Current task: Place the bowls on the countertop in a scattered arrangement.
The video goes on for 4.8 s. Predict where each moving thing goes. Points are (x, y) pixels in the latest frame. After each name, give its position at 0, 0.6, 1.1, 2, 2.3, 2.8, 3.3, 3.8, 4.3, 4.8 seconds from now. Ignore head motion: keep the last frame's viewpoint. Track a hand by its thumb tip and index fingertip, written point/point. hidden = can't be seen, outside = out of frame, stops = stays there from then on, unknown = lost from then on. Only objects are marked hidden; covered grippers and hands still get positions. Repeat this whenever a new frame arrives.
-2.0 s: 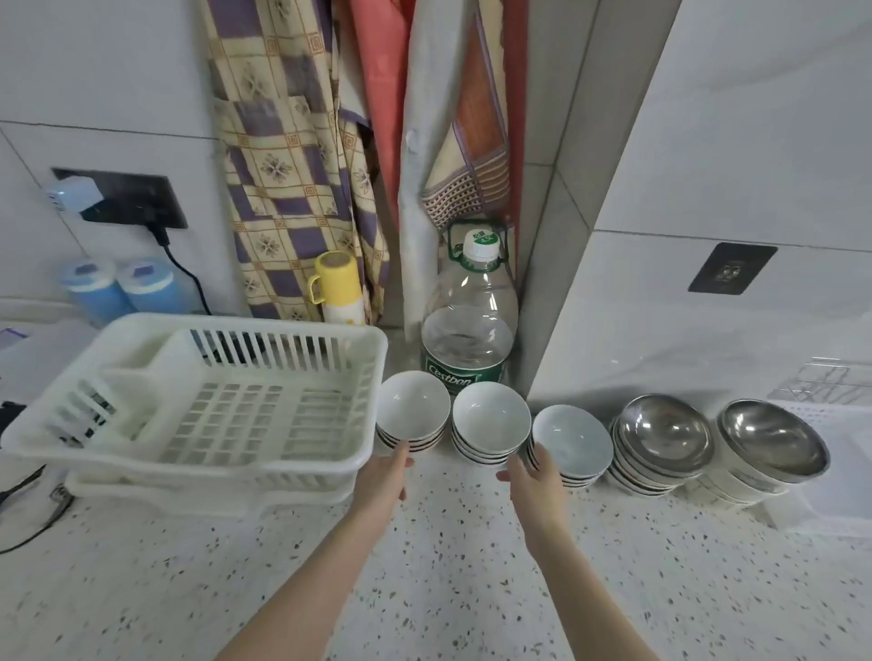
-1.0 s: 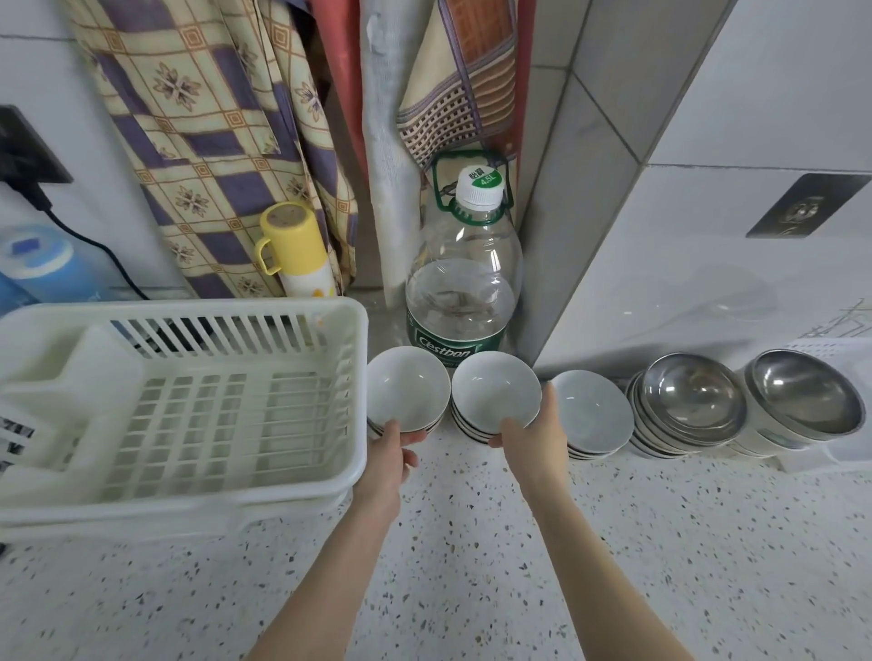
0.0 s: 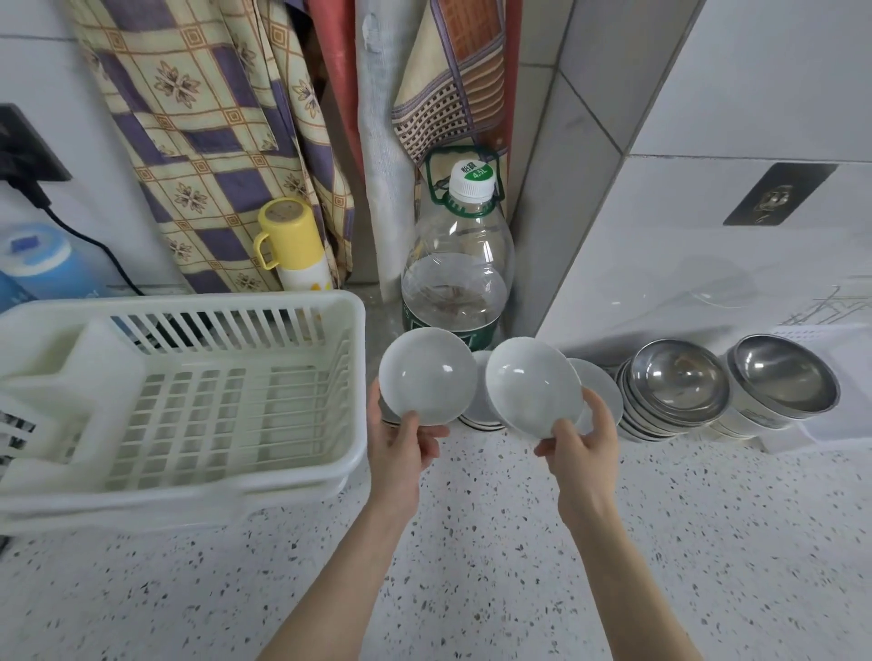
white ceramic bowl: (428, 376) (410, 496) (398, 494) (401, 485) (387, 493) stops
white ceramic bowl: (533, 388) (520, 500) (501, 490) (498, 483) (490, 486) stops
white ceramic bowl: hidden (404, 385) (404, 385) (404, 385) (404, 385) (404, 385) (403, 384) (405, 386) (434, 434) (387, 607)
white ceramic bowl: (480, 388) (480, 388) (480, 388) (480, 388) (480, 388) (480, 388) (487, 386) (495, 385) (553, 435) (534, 561)
left hand: (418, 413)/(392, 366) (391, 530)/(366, 478) (379, 532)/(357, 478) (389, 511)/(366, 473) (387, 502)/(359, 467) (410, 418)/(365, 398) (396, 415)/(397, 399) (400, 423)/(407, 413) (421, 474)/(393, 416) outside/(337, 598)
right hand: (560, 430)/(572, 383) (549, 535)/(562, 485) (530, 521)/(543, 472) (525, 522)/(539, 469) (527, 503)/(548, 465) (511, 421)/(505, 430) (503, 416)/(502, 409) (513, 424)/(515, 392) (565, 492)/(567, 446) (563, 619)/(550, 565)

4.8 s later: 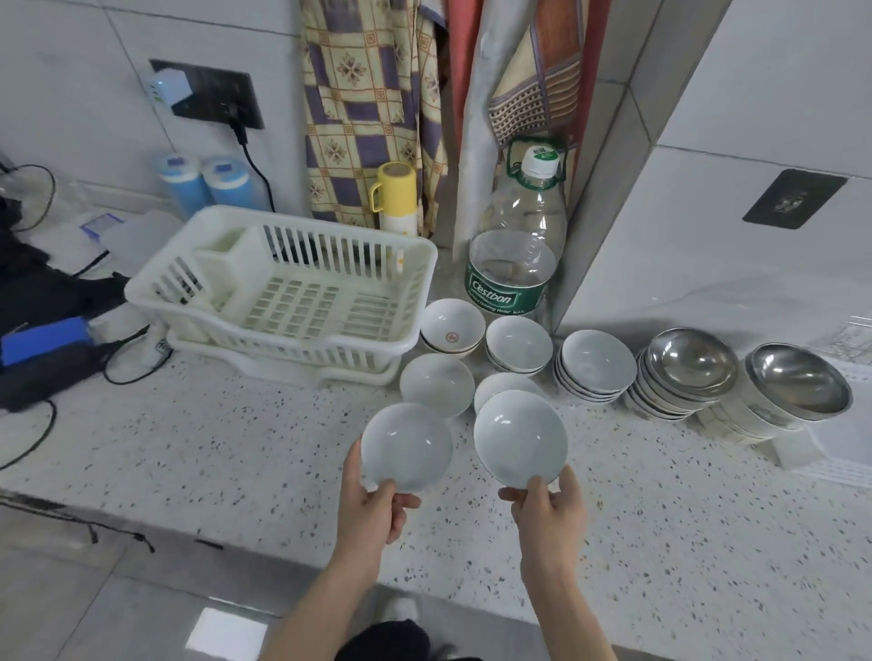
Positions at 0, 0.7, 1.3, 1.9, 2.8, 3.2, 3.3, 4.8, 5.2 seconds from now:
white ceramic bowl: (406, 447) (281, 420) (277, 399) (280, 395) stops
white ceramic bowl: (520, 438) (383, 447) (361, 421) (360, 413) (359, 412) stops
left hand: (388, 485)/(374, 428) (265, 452)/(256, 406) (258, 424)/(256, 379) (261, 418)/(258, 376) (267, 416)/(264, 374) (266, 418)/(265, 376) (265, 419)/(264, 377) (448, 351)/(441, 343) (449, 344)/(427, 333)
right hand: (534, 488)/(533, 449) (397, 484)/(406, 446) (371, 458)/(385, 422) (369, 450)/(387, 413) (369, 448)/(388, 417) (372, 446)/(388, 417) (373, 447)/(389, 418) (539, 378)/(528, 385) (535, 366)/(528, 380)

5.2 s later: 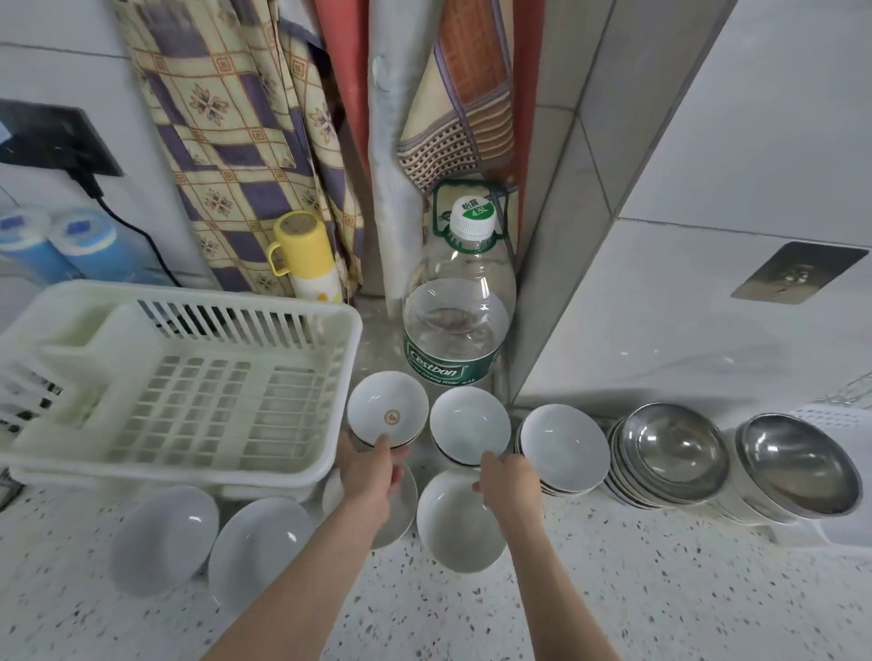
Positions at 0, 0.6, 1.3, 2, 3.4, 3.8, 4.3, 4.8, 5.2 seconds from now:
white bowl with red emblem: (387, 408) (388, 407) (386, 419) (354, 579) (341, 624) (342, 618) (341, 621) (339, 625) (332, 620)
white ceramic bowl: (470, 424) (470, 422) (477, 419) (495, 560) (458, 634) (453, 631) (453, 631) (453, 630) (453, 638)
left hand: (384, 438)/(358, 420) (381, 445)/(365, 404) (380, 458)/(363, 422) (330, 624)/(319, 556) outside/(304, 597) (321, 657)/(306, 591) outside/(306, 591) outside/(301, 600) outside/(302, 609)
right hand: (490, 457)/(483, 478) (483, 466)/(474, 458) (496, 462)/(488, 441) (513, 635)/(515, 576) outside/(493, 638) outside/(484, 636) outside/(483, 639) outside/(483, 641) outside

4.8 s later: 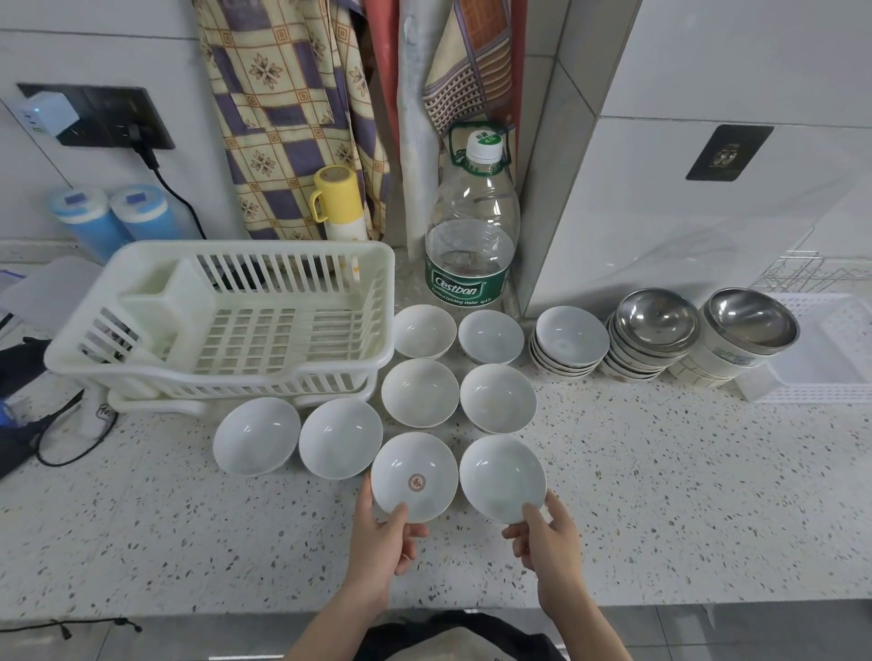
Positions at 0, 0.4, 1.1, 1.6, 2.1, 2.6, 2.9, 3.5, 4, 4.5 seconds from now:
white ceramic bowl: (571, 335) (571, 335) (571, 335) (571, 335) (571, 336) (550, 334) (516, 352) (492, 385) (492, 397) (495, 406)
cream ceramic bowl: hidden hidden hidden hidden hidden (573, 340) (573, 340) (562, 341) (592, 354) (600, 425)
left hand: (402, 505)/(381, 461) (410, 502)/(383, 468) (460, 453)/(466, 457) (559, 342)/(527, 325) (547, 350)/(539, 316) (528, 363)/(515, 328) (504, 385)/(489, 352) (479, 422)/(465, 383) (478, 436)/(468, 398) (481, 444)/(470, 408)
right hand: (527, 510)/(528, 480) (523, 508)/(517, 503) (607, 479)/(599, 470) (639, 405)/(628, 401) (628, 392)/(617, 388) (610, 368)/(601, 368) (587, 351)/(579, 368) (586, 369)/(581, 361) (615, 396)/(604, 365) (631, 460)/(619, 432)

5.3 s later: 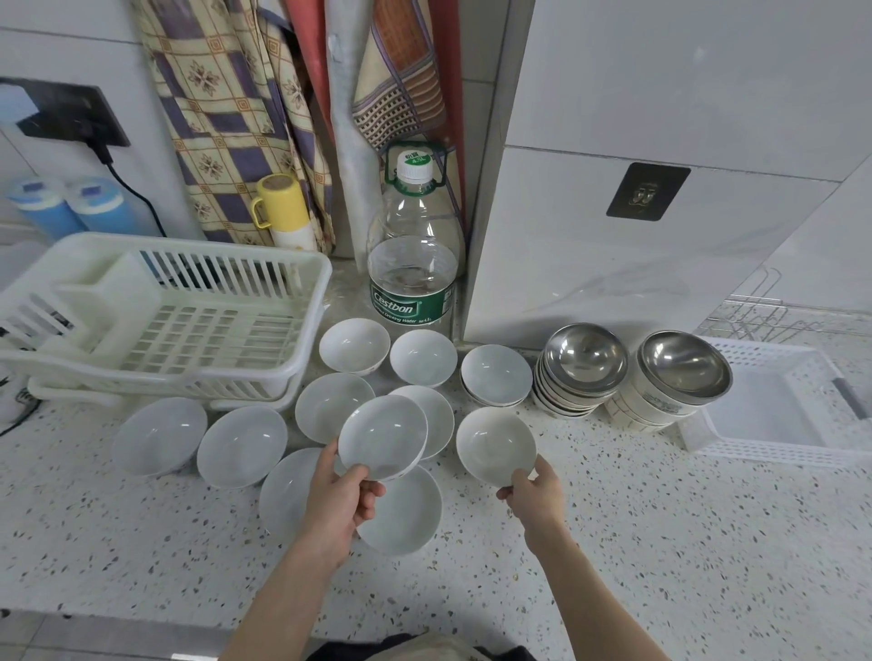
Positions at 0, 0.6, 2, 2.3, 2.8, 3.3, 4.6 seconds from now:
white ceramic bowl: (383, 438) (398, 446) (491, 537) stops
left hand: (363, 473)/(354, 430) (376, 481)/(374, 438) (491, 592)/(487, 485) (487, 589)/(479, 484) (491, 589)/(474, 491) (481, 487)/(467, 465) (462, 373)/(476, 348)
right hand: (524, 482)/(519, 449) (512, 462)/(511, 455) (529, 559)/(512, 531) (530, 560)/(511, 533) (528, 555)/(511, 539) (543, 494)/(537, 501) (625, 374)/(624, 366)

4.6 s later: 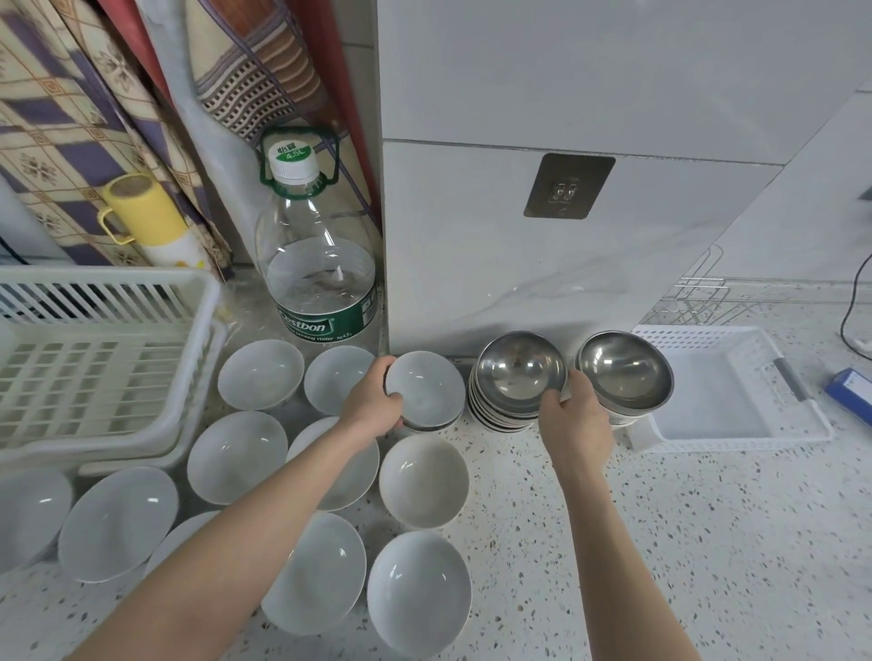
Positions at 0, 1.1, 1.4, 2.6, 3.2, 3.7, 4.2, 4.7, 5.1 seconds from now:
white ceramic bowl: (425, 388) (371, 476) (401, 495) (546, 598) (535, 592) (529, 588) stops
stainless steel bowl: (520, 372) (531, 498) (518, 484) (512, 480) stops
left hand: (387, 397)/(402, 366) (339, 519)/(336, 463) (372, 540)/(365, 485) (517, 607)/(509, 551) (542, 654)/(502, 546) (534, 645)/(491, 546) (528, 603)/(475, 529) (502, 391)/(460, 376) (489, 395)/(472, 359)
right hand: (561, 388)/(562, 376) (558, 535)/(569, 505) (550, 512)/(553, 480) (584, 610)/(563, 570) (572, 602)/(551, 558) (566, 596)/(547, 553) (560, 561)/(552, 548) (585, 459)/(578, 462) (579, 466)/(573, 471)

